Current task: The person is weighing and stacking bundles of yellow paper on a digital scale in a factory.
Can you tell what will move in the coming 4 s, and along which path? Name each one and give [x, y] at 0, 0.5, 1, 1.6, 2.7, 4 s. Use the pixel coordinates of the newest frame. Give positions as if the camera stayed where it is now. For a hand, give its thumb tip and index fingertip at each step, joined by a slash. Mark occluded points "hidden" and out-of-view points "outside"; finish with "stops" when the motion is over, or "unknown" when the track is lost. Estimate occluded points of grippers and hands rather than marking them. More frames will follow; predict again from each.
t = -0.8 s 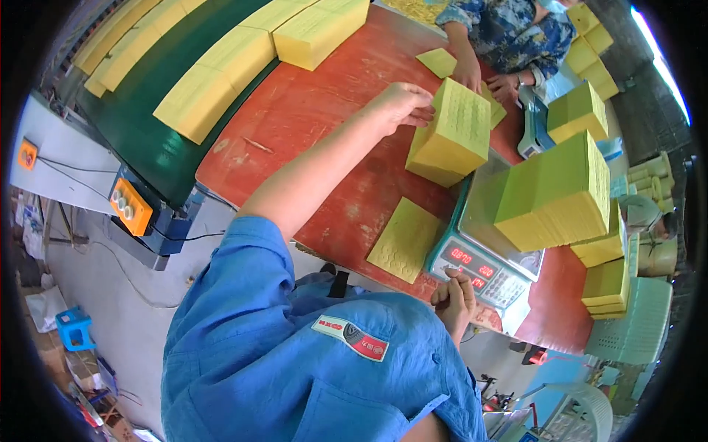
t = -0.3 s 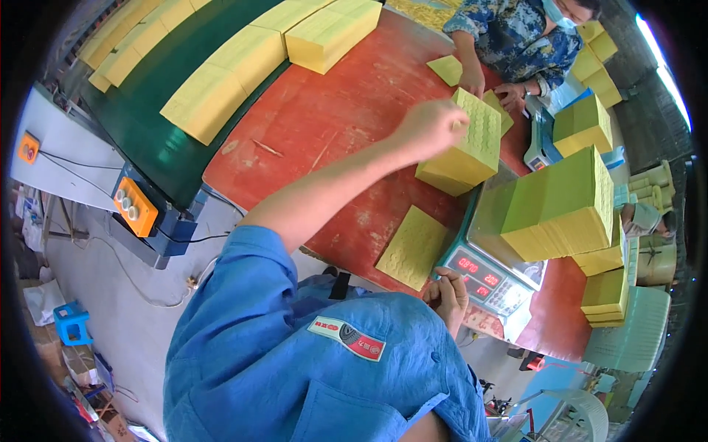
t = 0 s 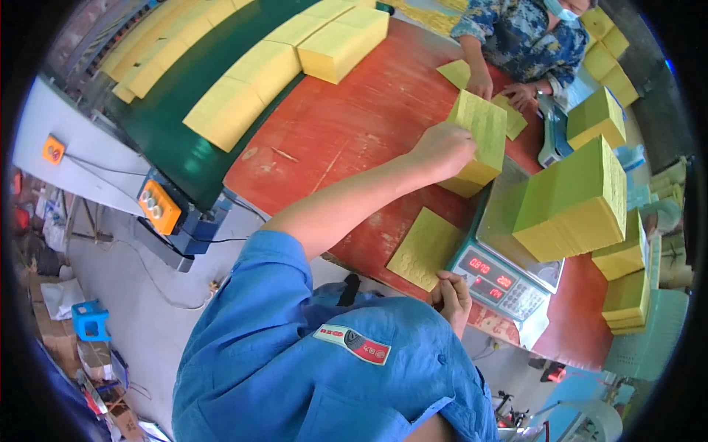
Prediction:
short stack of yellow paper: [329, 53] [329, 53] [334, 61] [372, 92] [400, 177] [400, 197]
left hand: [465, 159]/[463, 153] [343, 80]/[333, 66] [348, 39]/[341, 26] [386, 75]/[383, 57] [381, 213]/[396, 200] [379, 221]/[382, 220]
right hand: [445, 282]/[440, 275] [362, 280]/[356, 277] [330, 250]/[328, 244] [339, 252]/[336, 245] [390, 304]/[387, 297] [399, 277]/[391, 268]

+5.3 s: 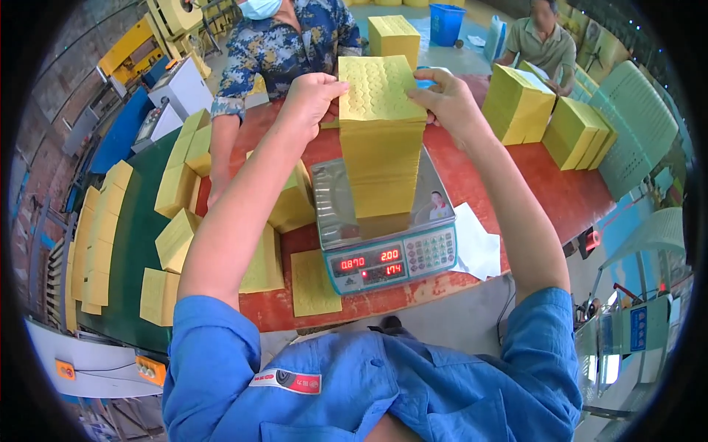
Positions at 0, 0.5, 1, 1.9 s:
thin bunch of yellow paper sheets: [379, 88] [376, 94] [380, 104] hidden
left hand: [351, 83]/[349, 86] [344, 92]/[340, 88] [245, 221]/[256, 215] [254, 217]/[267, 213]
right hand: [410, 91]/[413, 77] [406, 99]/[413, 85] [452, 175]/[448, 162] [451, 220]/[444, 211]

